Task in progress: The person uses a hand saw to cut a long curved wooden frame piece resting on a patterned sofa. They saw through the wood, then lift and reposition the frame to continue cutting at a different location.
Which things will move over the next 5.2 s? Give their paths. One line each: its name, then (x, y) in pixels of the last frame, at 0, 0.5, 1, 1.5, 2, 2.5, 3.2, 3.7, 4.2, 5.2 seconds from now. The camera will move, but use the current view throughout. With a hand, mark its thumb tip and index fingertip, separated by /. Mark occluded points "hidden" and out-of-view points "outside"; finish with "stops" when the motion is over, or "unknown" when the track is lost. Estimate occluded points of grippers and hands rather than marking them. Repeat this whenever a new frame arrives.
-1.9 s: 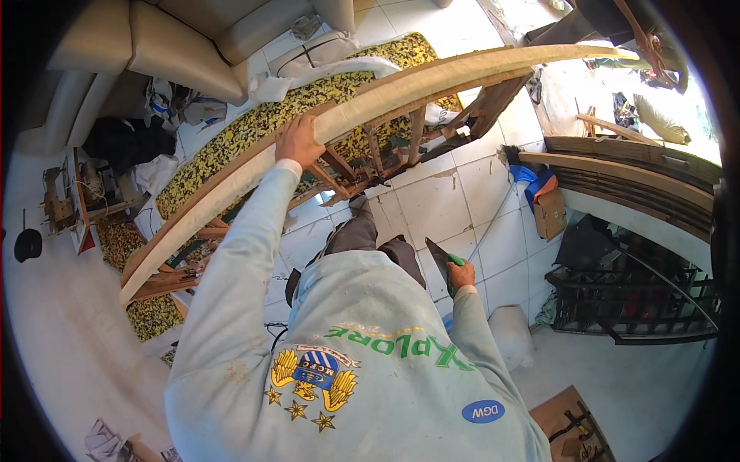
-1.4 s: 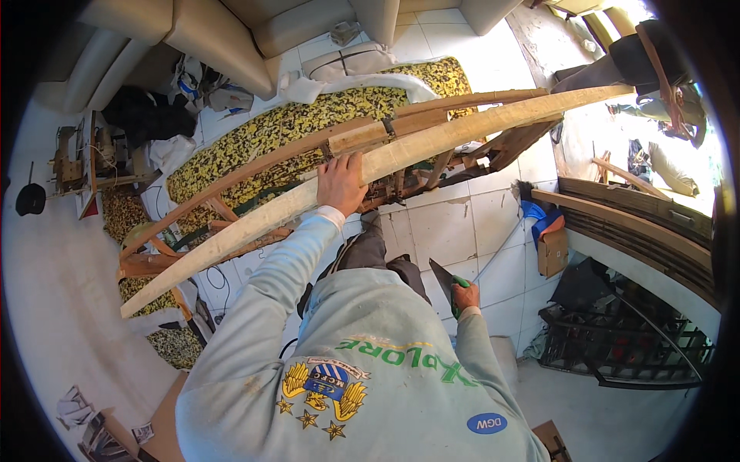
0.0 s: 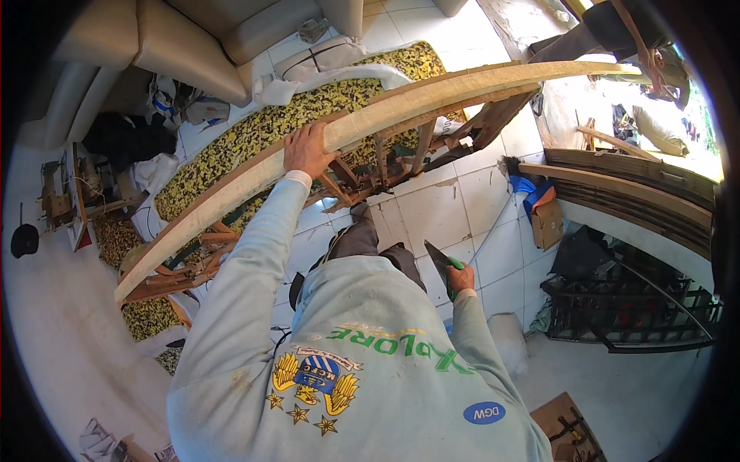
green-handled hand saw: (442, 259) (439, 253) (438, 262) (440, 259) (437, 260) (438, 261) (443, 276) (443, 247) (417, 214) (462, 270)
left hand: (337, 153)/(324, 124) (339, 150)/(325, 123) (339, 151)/(325, 124) (339, 150)/(325, 123) (337, 150)/(324, 122) (337, 150)/(324, 123) (334, 154)/(322, 127) (334, 161)/(325, 130) (332, 161)/(325, 130) (393, 265)/(372, 243)
right hand: (447, 266)/(451, 264) (446, 258)/(449, 256) (444, 265)/(446, 265) (445, 264)/(447, 262) (443, 265)/(446, 261) (444, 265)/(447, 262) (449, 284)/(452, 282) (450, 262)/(454, 258) (427, 235)/(431, 227) (468, 280)/(470, 275)

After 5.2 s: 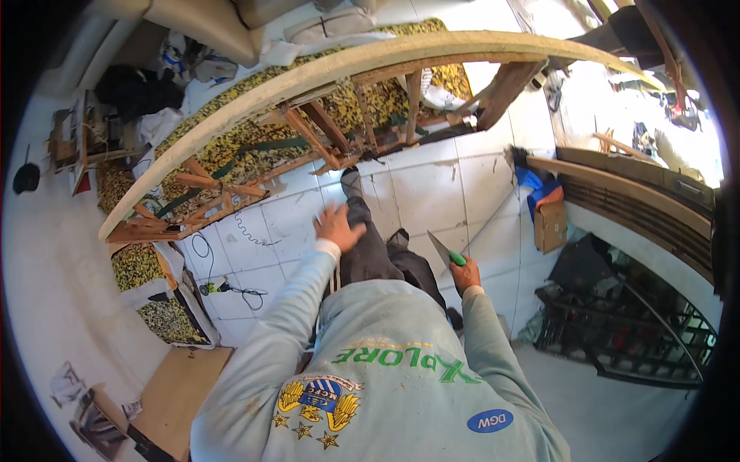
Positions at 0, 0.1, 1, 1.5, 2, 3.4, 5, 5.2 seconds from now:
green-handled hand saw: (445, 251) (453, 253) (475, 205) (477, 196) (474, 186) (471, 187) (394, 116) (364, 110)
left hand: (365, 229)/(347, 204) (380, 262)/(367, 240) (372, 162)/(374, 175) (369, 155)/(365, 158) (380, 134)/(356, 119) (375, 65)/(332, 46) (388, 99)/(355, 77) (384, 100)/(359, 81)
right hand: (451, 263)/(455, 258) (457, 263)/(460, 259) (467, 229)/(477, 216) (468, 214)/(476, 206) (453, 206)/(462, 198) (451, 210)/(461, 197) (426, 210)/(438, 174) (392, 186)/(396, 146)

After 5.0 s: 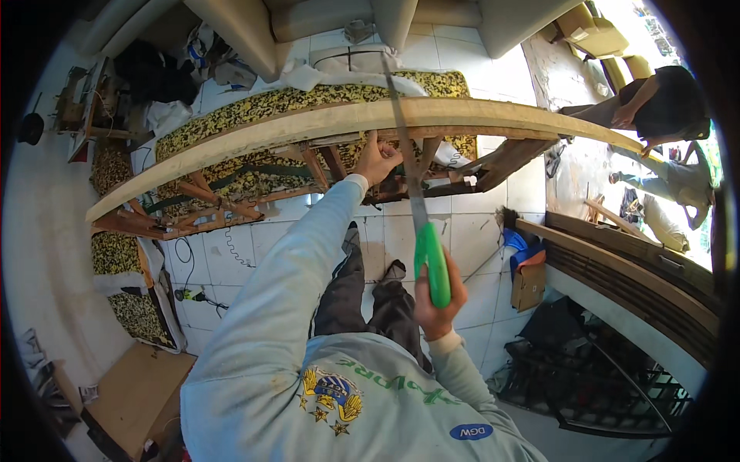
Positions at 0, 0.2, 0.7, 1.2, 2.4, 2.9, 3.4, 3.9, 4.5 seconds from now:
green-handled hand saw: (414, 185) (387, 173) (383, 178) (382, 183) (387, 189) (385, 215) (380, 147) (379, 115) (382, 144)
left hand: (404, 156)/(376, 125) (399, 155)/(379, 130) (356, 128)/(344, 111) (361, 110)/(347, 109) (361, 110)/(347, 108) (361, 106)/(347, 102) (365, 110)/(349, 106) (365, 112)/(351, 106) (359, 106)/(350, 106)
right hand: (426, 278)/(444, 248) (399, 251)/(412, 216) (385, 236)/(396, 203) (383, 242)/(394, 205) (390, 251)/(401, 218) (392, 281)/(404, 246) (387, 221)/(399, 192) (384, 172)/(395, 147) (392, 213)/(402, 185)

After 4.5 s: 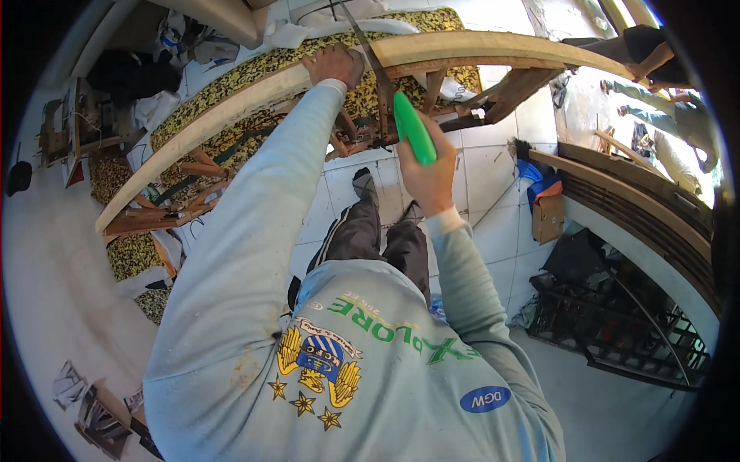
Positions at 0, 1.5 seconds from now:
green-handled hand saw: (385, 83) (465, 240)
left hand: (351, 52)/(342, 54) (342, 283)/(334, 278)
right hand: (408, 150)/(413, 121) (472, 247)/(476, 240)

